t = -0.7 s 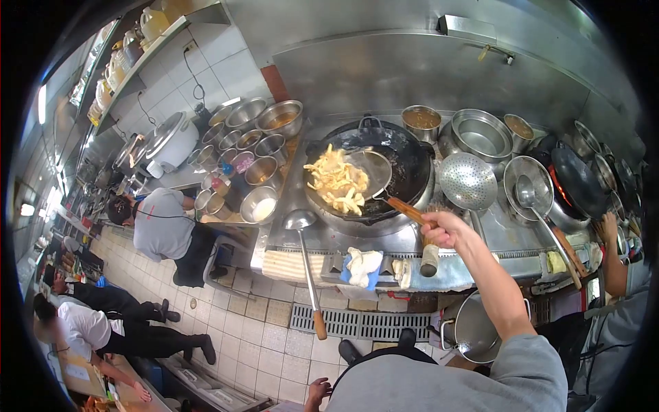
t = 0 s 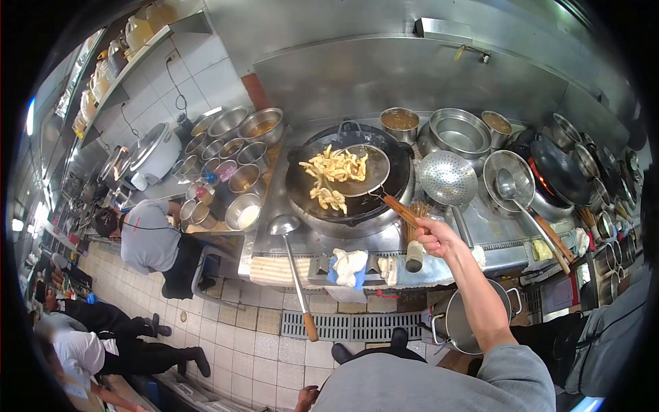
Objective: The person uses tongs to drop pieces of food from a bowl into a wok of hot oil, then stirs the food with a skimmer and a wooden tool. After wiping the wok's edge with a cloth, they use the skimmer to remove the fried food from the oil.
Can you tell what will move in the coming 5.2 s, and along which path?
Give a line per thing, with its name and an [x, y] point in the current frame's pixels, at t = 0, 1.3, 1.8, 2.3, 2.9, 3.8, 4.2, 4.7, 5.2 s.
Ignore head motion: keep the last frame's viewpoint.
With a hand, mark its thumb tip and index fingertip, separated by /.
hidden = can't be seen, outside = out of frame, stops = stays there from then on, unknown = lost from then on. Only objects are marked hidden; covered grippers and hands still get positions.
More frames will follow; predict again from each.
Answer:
wire mesh skimmer with wooden handle: [369, 177] [441, 114] [378, 134] [341, 173] [352, 176] [448, 139] [384, 148] [342, 189] [334, 185]
left hand: [316, 387]/[318, 387] [325, 380]/[325, 377] [323, 400]/[321, 398] [321, 390]/[321, 387] [314, 387]/[313, 384] [319, 380]/[320, 373] [318, 393]/[319, 387] [320, 392]/[322, 387] [315, 395]/[319, 392]
right hand: [418, 220]/[417, 222] [460, 202]/[466, 179] [420, 193]/[422, 170] [383, 219]/[379, 210] [401, 228]/[400, 224] [478, 237]/[485, 215] [428, 209]/[431, 188] [391, 225]/[390, 223] [382, 225]/[384, 228]

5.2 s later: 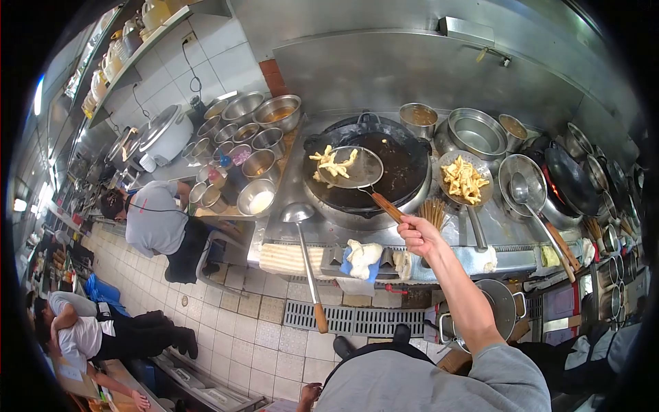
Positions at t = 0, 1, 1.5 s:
wire mesh skimmer with wooden handle: [357, 174] [506, 158] [419, 141]
left hand: [318, 387]/[322, 384] [322, 371]/[325, 365] [322, 382]/[323, 379]
right hand: [403, 218]/[405, 221] [515, 245]/[524, 226] [450, 214]/[455, 194]

